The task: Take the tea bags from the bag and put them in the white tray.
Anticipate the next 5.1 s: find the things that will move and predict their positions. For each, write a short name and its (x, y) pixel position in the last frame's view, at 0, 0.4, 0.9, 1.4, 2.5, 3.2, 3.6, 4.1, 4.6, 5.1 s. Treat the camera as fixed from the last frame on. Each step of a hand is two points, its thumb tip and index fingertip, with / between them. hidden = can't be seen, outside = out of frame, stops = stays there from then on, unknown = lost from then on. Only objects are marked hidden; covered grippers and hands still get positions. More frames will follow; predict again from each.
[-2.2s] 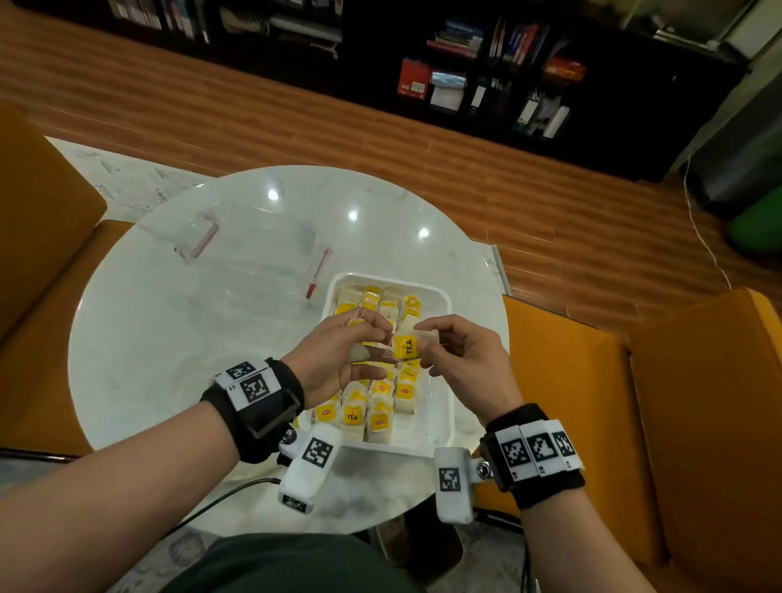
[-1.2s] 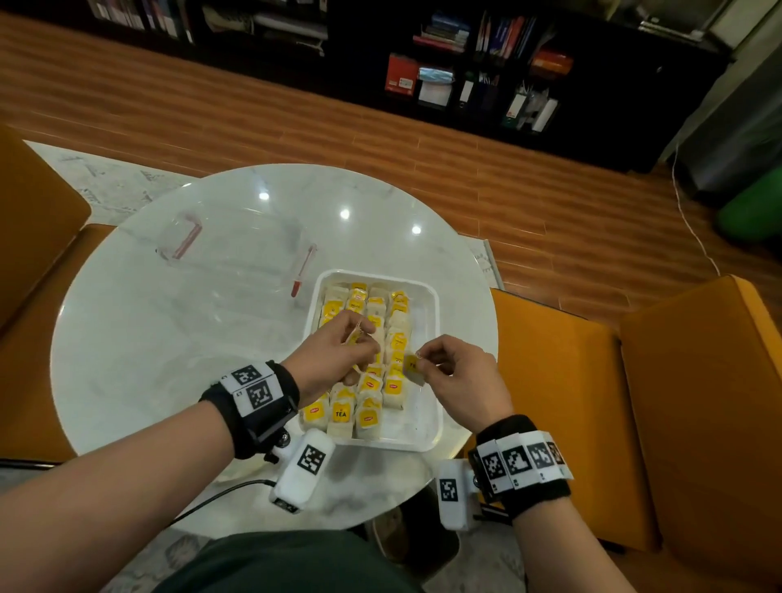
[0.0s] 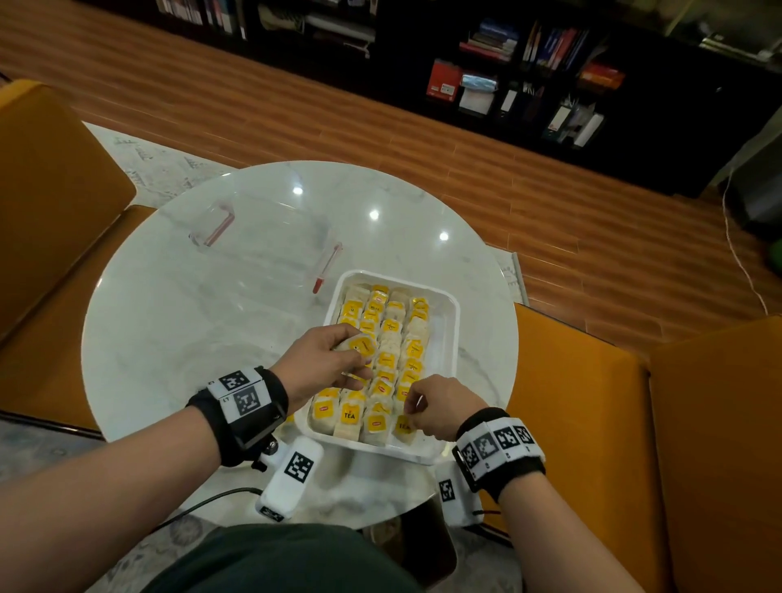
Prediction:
tea bag with yellow tag: (404, 427) (403, 413) stops
tea bag with yellow tag: (360, 347) (360, 347) (393, 366) (405, 434) stops
clear plastic bag of tea bags: hidden hidden (225, 391) (225, 391) (212, 407) (220, 379) (202, 374) (210, 376) (211, 374) (195, 371)
bunch of tea bags: hidden hidden hidden hidden hidden hidden hidden (206, 385) (215, 385) (216, 361)
left hand: (363, 359)/(369, 352) (363, 360)/(365, 348) (396, 384)/(386, 360) (323, 401)/(325, 356) (190, 406)/(204, 366) (172, 376)/(200, 362) (180, 383)/(199, 336) (171, 400)/(195, 354) (174, 394)/(196, 353) (161, 336)/(175, 330)
right hand: (414, 415)/(411, 414) (418, 396)/(413, 396) (401, 374)/(402, 360) (414, 422)/(410, 420) (232, 420)/(236, 426) (264, 413)/(280, 347) (205, 386)/(209, 372) (194, 404)/(200, 368) (199, 393)/(211, 380) (213, 378)/(208, 364)

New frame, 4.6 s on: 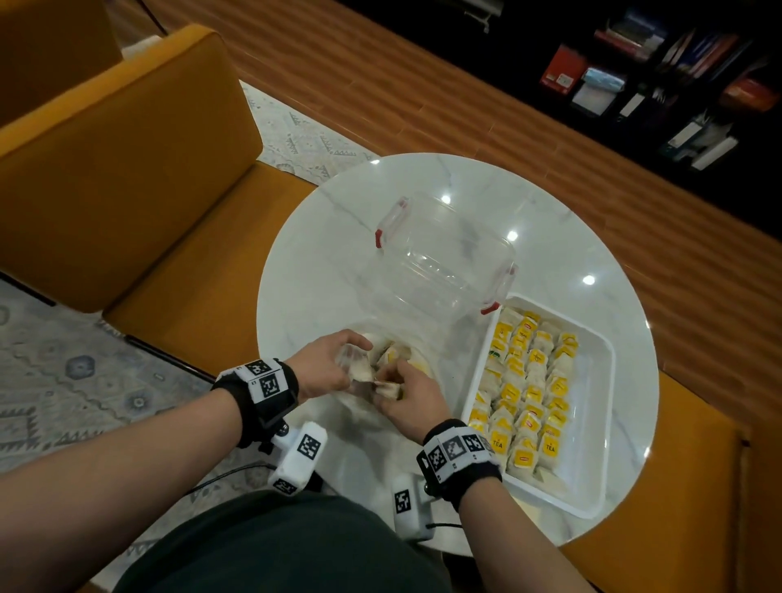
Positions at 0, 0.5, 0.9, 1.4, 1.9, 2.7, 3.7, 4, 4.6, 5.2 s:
clear plastic bag of tea bags: (384, 377) (379, 375) (416, 375) stops
bunch of tea bags: (384, 386) (405, 371) (440, 316) (435, 310) (433, 337) (508, 402) (520, 406) (518, 406) (549, 402) (545, 415)
tea bag with yellow tag: hidden hidden hidden hidden hidden (593, 354) (557, 456) (549, 451) (603, 475) (603, 475)
left hand: (349, 388)/(369, 351) (346, 331)/(358, 327) (378, 279)/(401, 296) (432, 260)/(467, 285) (453, 300)/(474, 325) (545, 372)/(542, 399) (548, 371)/(531, 390) (543, 380)/(535, 390) (572, 358)/(577, 391) (573, 401)/(578, 396)
right hand: (370, 392)/(379, 381) (399, 387)/(399, 374) (436, 329)/(446, 314) (436, 343)/(426, 314) (442, 351)/(444, 330) (600, 354)/(600, 351) (571, 452)/(554, 449) (566, 442)/(547, 438) (586, 408)/(602, 396) (603, 397)/(608, 388)

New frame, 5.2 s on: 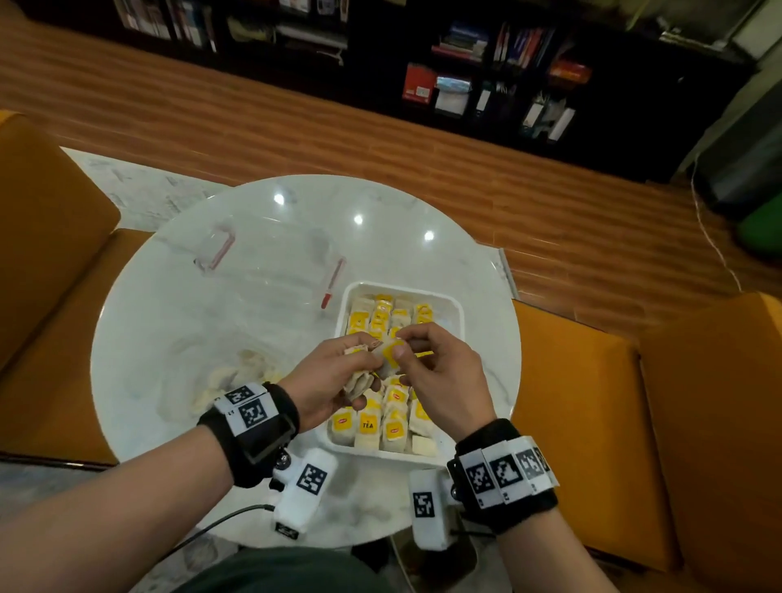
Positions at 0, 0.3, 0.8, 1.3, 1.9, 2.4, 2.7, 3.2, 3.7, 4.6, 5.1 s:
bunch of tea bags: (359, 380) (362, 385) (354, 384) (333, 377) (371, 376) (383, 378) (380, 375) (346, 375) (331, 365) (341, 345) (370, 311)
tea bag with yellow tag: (390, 355) (410, 357) (427, 437) (420, 432) stops
tea bag with yellow tag: hidden hidden hidden hidden (389, 355) (419, 353) (432, 350) (449, 314) (444, 319) (444, 312) (442, 312)
left hand: (382, 360)/(385, 354) (390, 360)/(393, 355) (377, 360)/(374, 365) (337, 369)/(354, 365) (398, 358)/(397, 360) (407, 365)/(409, 359) (396, 363)/(404, 352) (343, 368)/(361, 357) (334, 365)/(342, 343) (351, 350)/(348, 322) (389, 320)/(380, 286)
right hand: (396, 346)/(397, 337) (423, 349)/(419, 345) (439, 421)/(425, 424) (431, 416)/(420, 416) (403, 352)/(403, 334) (430, 348)/(432, 345) (442, 346)/(440, 346) (454, 308)/(451, 310) (460, 311)/(448, 314) (452, 300)/(452, 300) (390, 317)/(389, 300)

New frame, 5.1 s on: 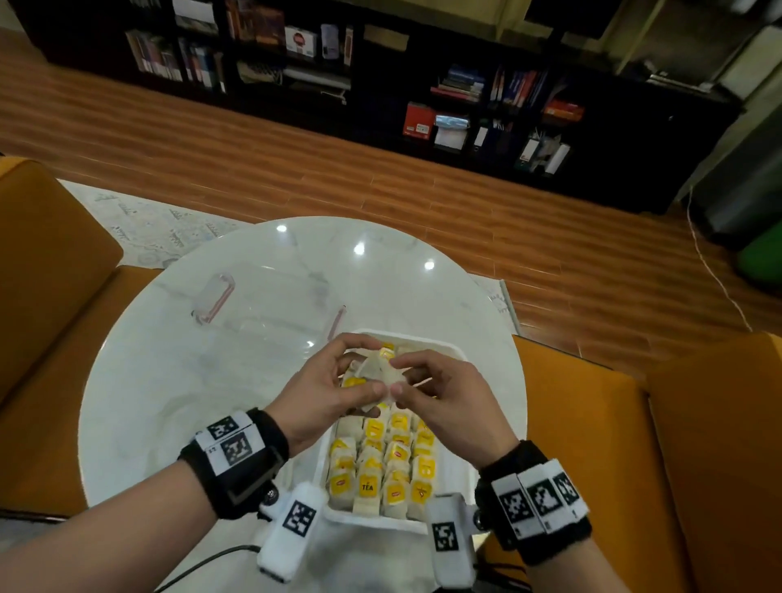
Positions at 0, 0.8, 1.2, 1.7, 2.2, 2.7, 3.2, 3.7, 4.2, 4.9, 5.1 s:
bunch of tea bags: (370, 377) (355, 431) (369, 432) (349, 427) (314, 418) (314, 420) (349, 411) hidden hidden hidden hidden
tea bag with yellow tag: (387, 373) (404, 396) (419, 403) (454, 388) (443, 367) (442, 367) hidden hidden hidden hidden hidden
tea bag with yellow tag: hidden hidden hidden hidden hidden hidden hidden (388, 381) (407, 382) (398, 383) (399, 404)
tea bag with yellow tag: hidden hidden hidden hidden hidden hidden hidden (354, 419) (364, 389) (359, 378) (363, 397)
left hand: (390, 387)/(381, 348) (385, 379)/(403, 397) (409, 415)/(408, 412) (363, 436)/(372, 406) (328, 419)/(329, 392) (318, 417)/(330, 395) (357, 395)/(364, 379) (386, 394)/(385, 390) (398, 390)/(381, 389) (380, 380)/(382, 384) (386, 397)/(390, 401)
right hand: (391, 383)/(391, 364) (413, 400)/(410, 397) (426, 402)/(424, 392) (464, 380)/(458, 378) (456, 370)/(450, 370) (440, 353)/(442, 354) (358, 431)/(343, 400) (407, 392)/(403, 385) (413, 391)/(417, 391) (416, 384)/(426, 380) (408, 403)/(406, 380)

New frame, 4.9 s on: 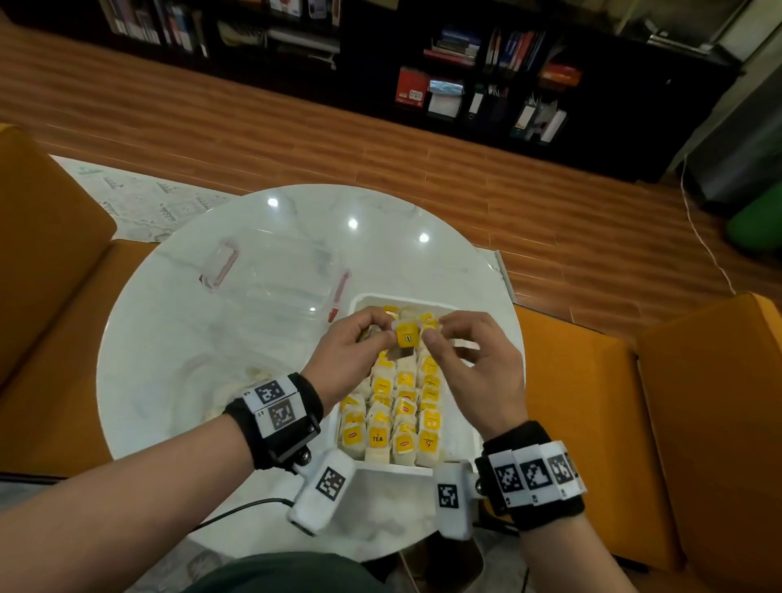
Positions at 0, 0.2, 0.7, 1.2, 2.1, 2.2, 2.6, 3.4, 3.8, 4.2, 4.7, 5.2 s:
clear plastic bag of tea bags: (232, 389) (232, 389) (232, 389) (232, 389) (232, 389) (232, 389) (232, 389) (232, 389) (232, 389) (232, 389) (232, 389) (247, 414)
tea bag with yellow tag: (408, 335) (409, 355) (456, 336) (447, 340) hidden hidden hidden hidden hidden hidden hidden hidden
tea bag with yellow tag: (370, 333) (375, 350) (354, 348) (311, 357) (378, 341) (380, 339) (402, 340) (406, 344) (430, 346) (450, 365) (450, 356) (449, 357)
left hand: (390, 333)/(393, 337) (396, 349)/(401, 353) (361, 352)/(373, 338) (317, 361)/(328, 348) (385, 347)/(382, 327) (389, 349)/(383, 327) (390, 339)/(388, 323) (407, 347)/(417, 344) (394, 379)/(399, 356) (343, 394)/(347, 351) (343, 392)/(348, 351) (254, 384)/(243, 388)
right hand: (426, 334)/(435, 331) (418, 353)/(415, 333) (468, 334)/(464, 333) (461, 331)/(453, 336) (388, 352)/(386, 334) (395, 346)/(396, 343) (417, 345)/(420, 325) (425, 344)/(432, 310) (433, 340)/(435, 342) (456, 355)/(451, 356) (459, 341)/(456, 344) (336, 369)/(328, 364)

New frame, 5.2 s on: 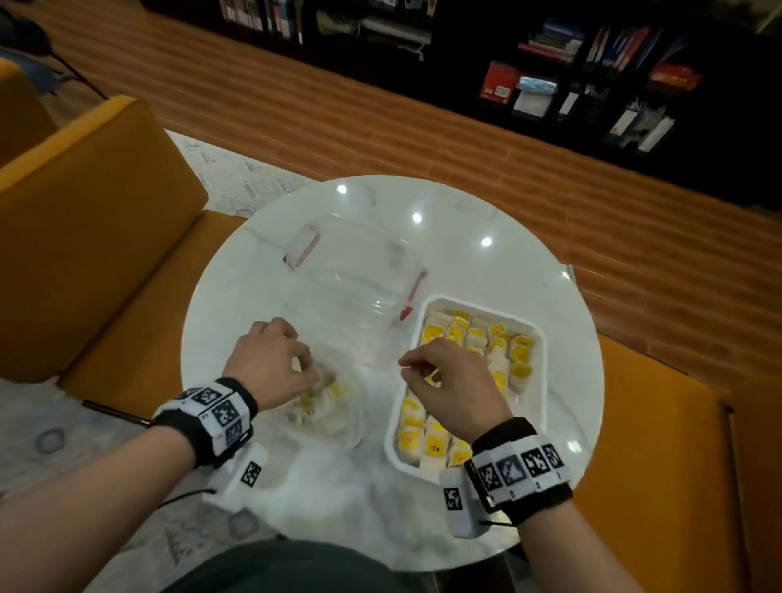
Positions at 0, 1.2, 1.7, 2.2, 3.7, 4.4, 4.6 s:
clear plastic bag of tea bags: (318, 403) (293, 407) (283, 407) (285, 407) (306, 420) (291, 426) (291, 426)
bunch of tea bags: hidden hidden hidden hidden (335, 406) (281, 390) (266, 403)
left hand: (323, 372)/(310, 373) (286, 385)/(308, 378) (268, 381)/(288, 346) (258, 377)/(285, 356) (299, 400)/(306, 391) (306, 345)/(318, 380) (293, 373)/(296, 378)
right hand: (408, 372)/(400, 366) (321, 391)/(325, 358) (308, 397)/(308, 382) (307, 403)/(304, 387) (343, 416)/(344, 400) (278, 401)/(289, 373) (301, 375)/(298, 363)

